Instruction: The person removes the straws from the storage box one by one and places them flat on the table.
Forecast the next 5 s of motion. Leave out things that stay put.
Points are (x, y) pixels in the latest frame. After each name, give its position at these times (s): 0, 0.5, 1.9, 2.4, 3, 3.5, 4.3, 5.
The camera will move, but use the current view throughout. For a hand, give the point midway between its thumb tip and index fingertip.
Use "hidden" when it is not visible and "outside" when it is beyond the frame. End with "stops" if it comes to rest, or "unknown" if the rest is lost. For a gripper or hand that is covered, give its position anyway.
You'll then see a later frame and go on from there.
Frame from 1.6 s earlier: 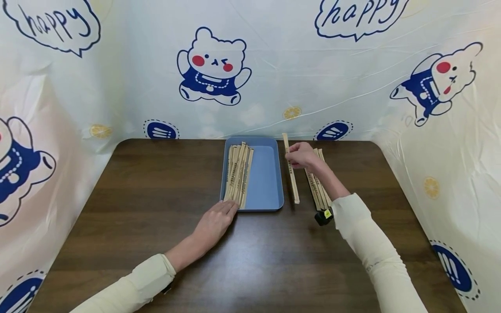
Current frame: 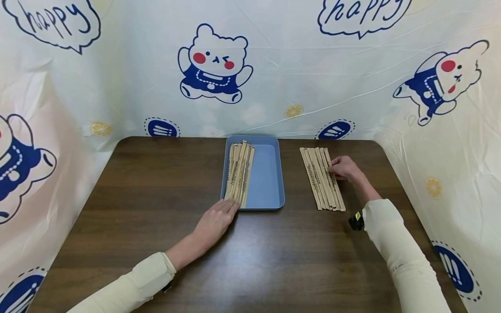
paper-wrapped straw: hidden hidden hidden hidden (249, 178) (249, 178) (255, 179) (269, 169)
right hand: (323, 168) (324, 168) (267, 152) (251, 161) (246, 166) (244, 168) (247, 168) (263, 155)

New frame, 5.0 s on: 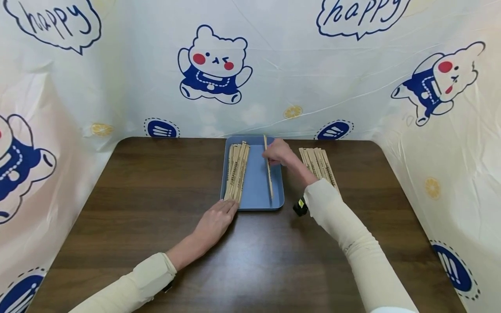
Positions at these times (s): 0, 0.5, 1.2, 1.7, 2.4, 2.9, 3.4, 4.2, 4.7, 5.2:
paper-wrapped straw: (268, 170) (288, 165) (312, 177) (314, 178) hidden hidden hidden hidden hidden hidden
right hand: (263, 155) (282, 152) (300, 165) (301, 167) (297, 160) (271, 150) (251, 159) (245, 165) stops

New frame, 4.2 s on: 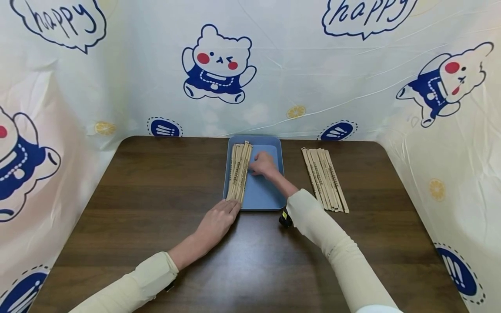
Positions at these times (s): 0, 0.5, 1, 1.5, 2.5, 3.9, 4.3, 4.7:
paper-wrapped straw: (247, 176) (249, 176) (254, 177) (261, 176) (305, 174) (321, 179) hidden hidden
right hand: (248, 165) (246, 168) (246, 168) (255, 167) (299, 163) (309, 170) (300, 164) (276, 156)

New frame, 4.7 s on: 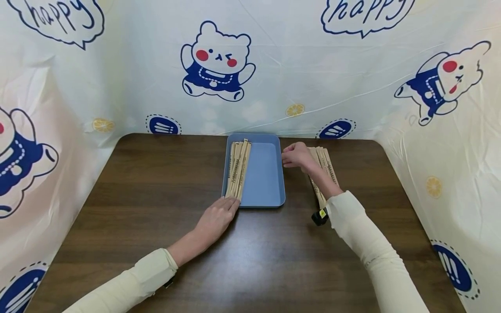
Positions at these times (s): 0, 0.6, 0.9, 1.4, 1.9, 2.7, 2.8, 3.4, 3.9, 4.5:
paper-wrapped straw: hidden hidden hidden (244, 171) (245, 170) (251, 168) (252, 167) (260, 164) (277, 162) (302, 163)
right hand: (275, 154) (247, 159) (239, 161) (237, 163) (236, 164) (242, 160) (243, 161) (254, 156) (265, 152) (291, 153)

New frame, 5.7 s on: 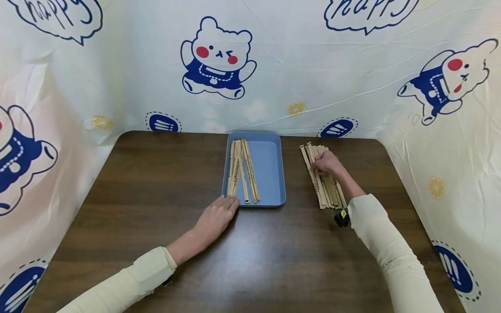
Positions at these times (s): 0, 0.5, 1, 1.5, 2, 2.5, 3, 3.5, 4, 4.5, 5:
right hand: (311, 164) (310, 167) (294, 160) (269, 190) (266, 203) stops

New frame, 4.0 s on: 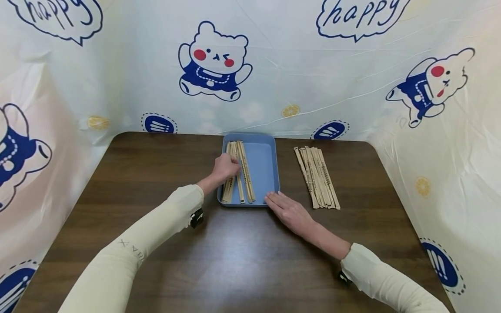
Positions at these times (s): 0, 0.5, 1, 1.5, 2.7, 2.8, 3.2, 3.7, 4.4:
paper-wrapped straw: hidden hidden (247, 171) (248, 171) (242, 162) (240, 160) (228, 153) (200, 167) (190, 177)
left hand: (228, 168) (230, 166) (237, 167) (239, 167) (237, 156) (236, 154) (222, 147) (195, 157) (186, 168)

